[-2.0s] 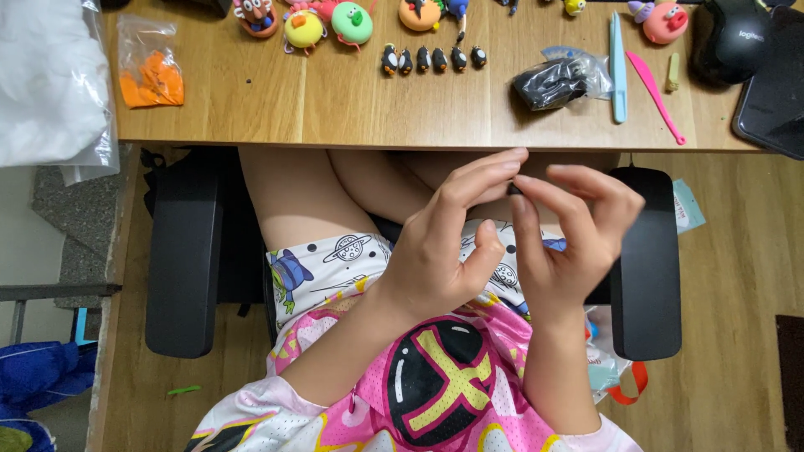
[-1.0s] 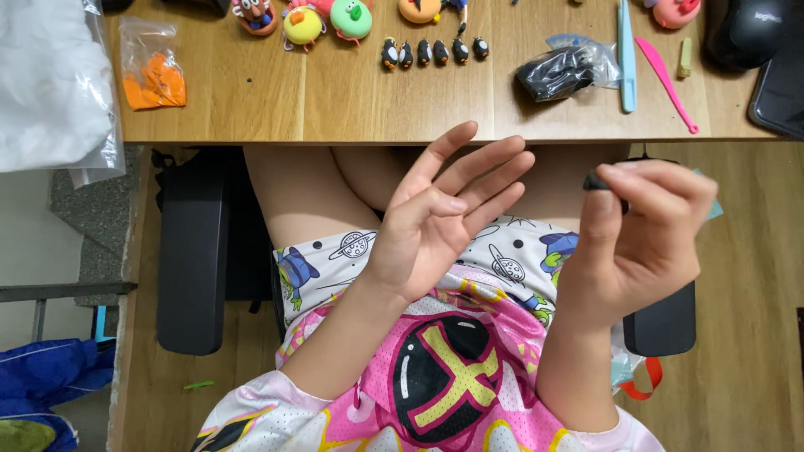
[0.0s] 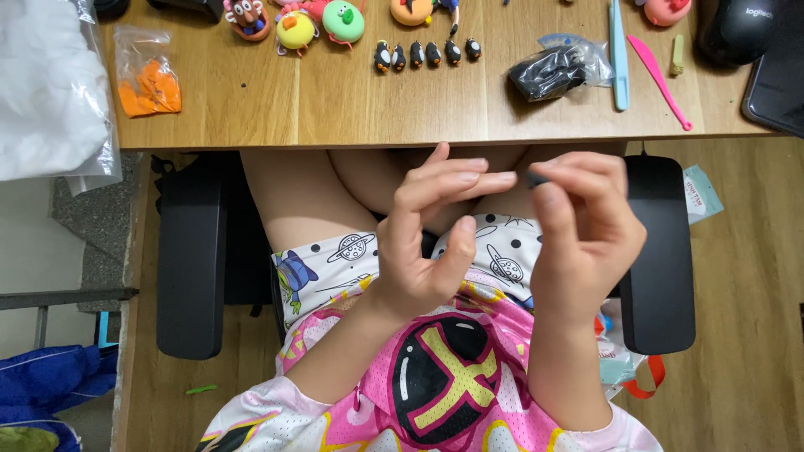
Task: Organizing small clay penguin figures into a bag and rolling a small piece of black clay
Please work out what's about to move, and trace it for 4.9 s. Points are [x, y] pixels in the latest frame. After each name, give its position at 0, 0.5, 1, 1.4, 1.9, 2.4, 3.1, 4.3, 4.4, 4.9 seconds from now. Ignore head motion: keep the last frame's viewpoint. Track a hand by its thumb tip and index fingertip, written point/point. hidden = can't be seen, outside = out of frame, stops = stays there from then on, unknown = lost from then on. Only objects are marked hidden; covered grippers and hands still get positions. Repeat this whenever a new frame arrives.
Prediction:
small black clay piece: [535, 180] [479, 192] [480, 191] hidden hidden hidden [649, 179] [477, 102] stops
plastic bag of black clay: [555, 72] [555, 72] [555, 72] [555, 72] [555, 72] [555, 72] [555, 72] [419, 149] [426, 155] [402, 150]
left hand: [470, 219]/[472, 186] [479, 201]/[487, 177] [465, 177]/[491, 194] [411, 130]/[434, 110] [361, 129]/[415, 99] [360, 144]/[452, 96] [577, 97]/[587, 31] [420, 168]/[409, 97] [428, 169]/[421, 102] [407, 129]/[407, 86]
right hand: [540, 181]/[537, 169] [518, 194]/[492, 198] [479, 192]/[483, 168] [428, 214]/[418, 183] [388, 263]/[390, 198] [431, 223]/[425, 210] [689, 165]/[631, 180] [478, 107]/[483, 80] [494, 102]/[493, 83] [467, 135]/[481, 92]

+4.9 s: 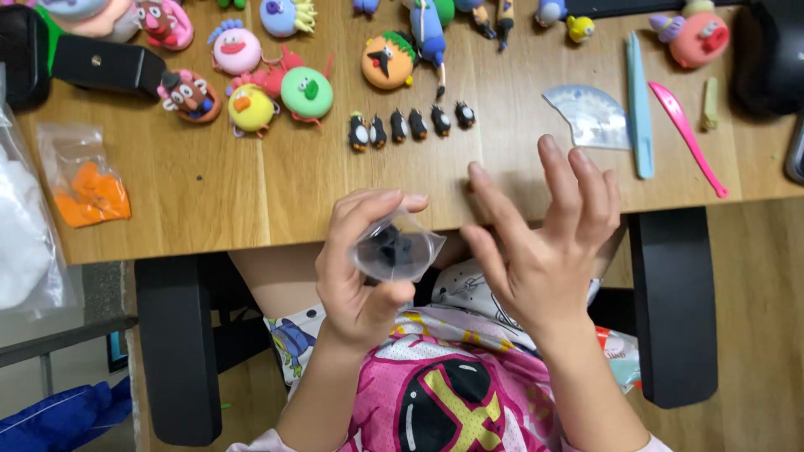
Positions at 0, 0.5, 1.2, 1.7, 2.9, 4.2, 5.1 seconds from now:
small black clay piece: [469, 185] [495, 188] [482, 188] [486, 178] stops
plastic bag of black clay: [394, 249] [366, 187] [382, 180] [386, 174] [433, 195] [418, 197] [376, 183]
pink plastic clay knife: [687, 138] [687, 138] [687, 138] [687, 138] [625, 229] [488, 193] [577, 196]
left hand: [399, 295]/[394, 202] [381, 200]/[357, 112] [409, 192]/[387, 109] [419, 190]/[390, 106] [447, 209]/[398, 141] [434, 217]/[387, 133] [389, 205]/[354, 121]
right hand: [469, 224]/[482, 169] [494, 227]/[499, 182] [461, 187]/[499, 186] [640, 135]/[650, 126] [642, 233]/[638, 216] [474, 186]/[475, 176] [570, 200]/[583, 162]

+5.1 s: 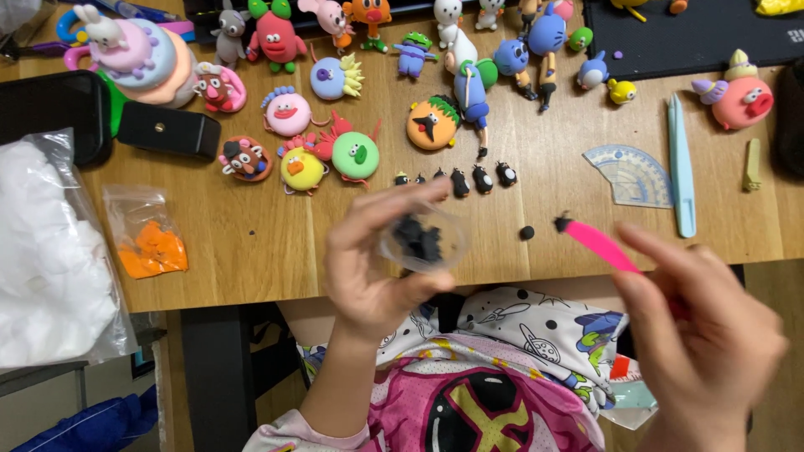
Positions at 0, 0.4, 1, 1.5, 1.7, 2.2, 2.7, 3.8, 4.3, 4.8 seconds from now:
small black clay piece: [526, 232] [525, 231] [644, 228] outside [758, 232] [559, 318] [503, 369] [454, 233] [458, 227] [450, 225]
plastic bag of black clay: [421, 239] [414, 227] [500, 215] [659, 173] [665, 181] [645, 157] stops
pink plastic clay knife: [624, 264] [571, 256] [690, 272] outside [792, 299] [663, 420] outside [526, 288] [507, 265] [517, 263]
left hand: [450, 287]/[414, 202] [440, 273]/[395, 196] [558, 267]/[523, 171] [678, 204]/[732, 137] [731, 237]/[781, 160] [556, 346]/[552, 309] [492, 406]/[464, 368] [440, 243]/[420, 222] [437, 234]/[429, 222] [445, 236]/[440, 208]
right hand: [617, 267]/[630, 230] [602, 257]/[585, 250] [684, 283]/[682, 261] [803, 321]/[799, 298] [757, 312]/[743, 285] [649, 391]/[650, 366] [598, 416]/[601, 437] [548, 285]/[539, 288] [531, 270]/[523, 269] [528, 276]/[522, 247]

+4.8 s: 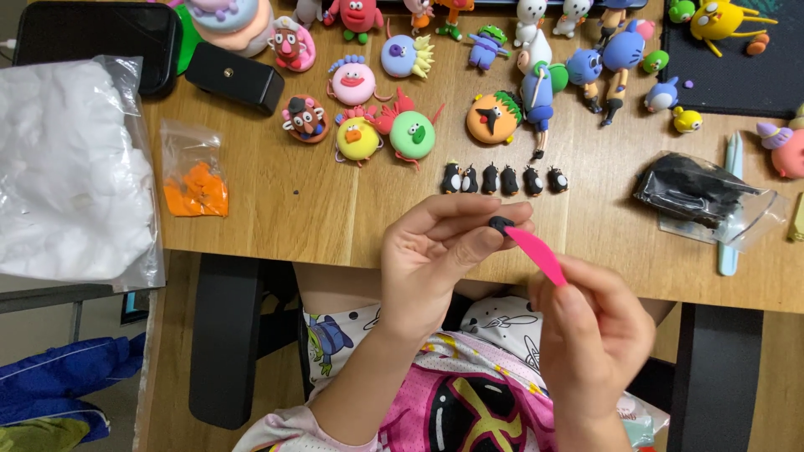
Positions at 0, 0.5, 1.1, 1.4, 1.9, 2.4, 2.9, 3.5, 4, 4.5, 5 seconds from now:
small black clay piece: [500, 226] [498, 216] [485, 219] [496, 219] [533, 305] [563, 395] [531, 407] [581, 393] [542, 392] [507, 371] [509, 375]
pink plastic clay knife: [557, 276] [548, 264] outside outside [760, 255] stops
left hand: [497, 235]/[494, 208] [495, 226]/[484, 200] [500, 233]/[467, 199] [504, 231]/[472, 195] [534, 320]/[513, 265] [498, 430]/[494, 345] [467, 449]/[474, 367] outside/[489, 391] [481, 446]/[500, 386] [509, 399]/[514, 357] [493, 374]/[511, 377]
right hand: [563, 292]/[561, 263] [558, 278]/[539, 246] outside outside [597, 351]/[600, 322] [577, 403]/[569, 380] [548, 386]/[549, 368] [572, 400]/[618, 381] [552, 377]/[554, 379] [511, 359]/[536, 365] [494, 361]/[511, 358]

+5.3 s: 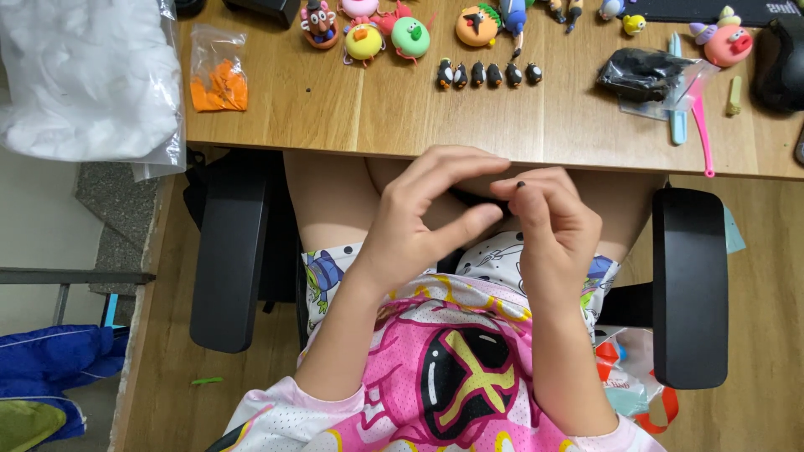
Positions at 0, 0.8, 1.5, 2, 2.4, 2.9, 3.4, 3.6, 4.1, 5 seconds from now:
small black clay piece: [475, 187] [410, 152] [445, 174] [467, 188] [491, 172] [481, 167] [440, 158] [415, 156] [337, 112] [330, 113]
left hand: [494, 207]/[502, 169] [406, 153]/[429, 155] [438, 158]/[455, 171] [450, 164]/[483, 197] [478, 175]/[493, 181] [474, 168]/[486, 179] [442, 168]/[446, 174] [412, 164]/[419, 171] [309, 159]/[321, 157] [289, 163]/[304, 157]
right hand: [521, 187]/[497, 193] [424, 150]/[448, 108] [492, 152]/[499, 117] [460, 193]/[464, 170] [499, 167]/[480, 170] [503, 169]/[478, 144] [459, 160]/[452, 159] [433, 158]/[424, 154] [341, 110]/[351, 106] [318, 168]/[320, 101]

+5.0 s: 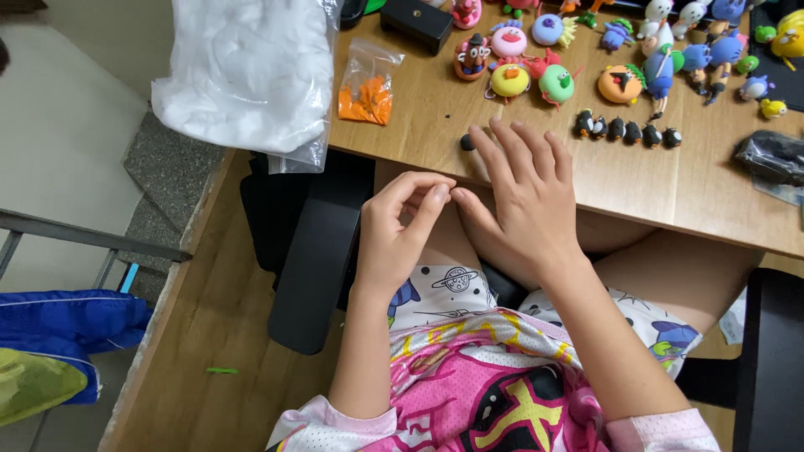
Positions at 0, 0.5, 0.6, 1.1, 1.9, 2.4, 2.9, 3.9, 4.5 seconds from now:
plastic bag of black clay: [771, 159] [771, 159] [771, 159] [771, 159] [771, 159] [681, 254] [659, 256] [628, 259] [784, 163]
left hand: [446, 185]/[456, 182] [443, 185]/[452, 183] [443, 185]/[452, 183] [446, 186]/[455, 185] [600, 223]/[609, 225] [758, 276]/[739, 205] [713, 290]/[705, 252] [697, 262]/[697, 246] outside
right hand: [453, 192]/[473, 130] [452, 188]/[482, 120] [451, 189]/[480, 125] [448, 191]/[469, 130] outside [795, 283]/outside [789, 281]/[797, 281] [686, 266]/[698, 250] outside

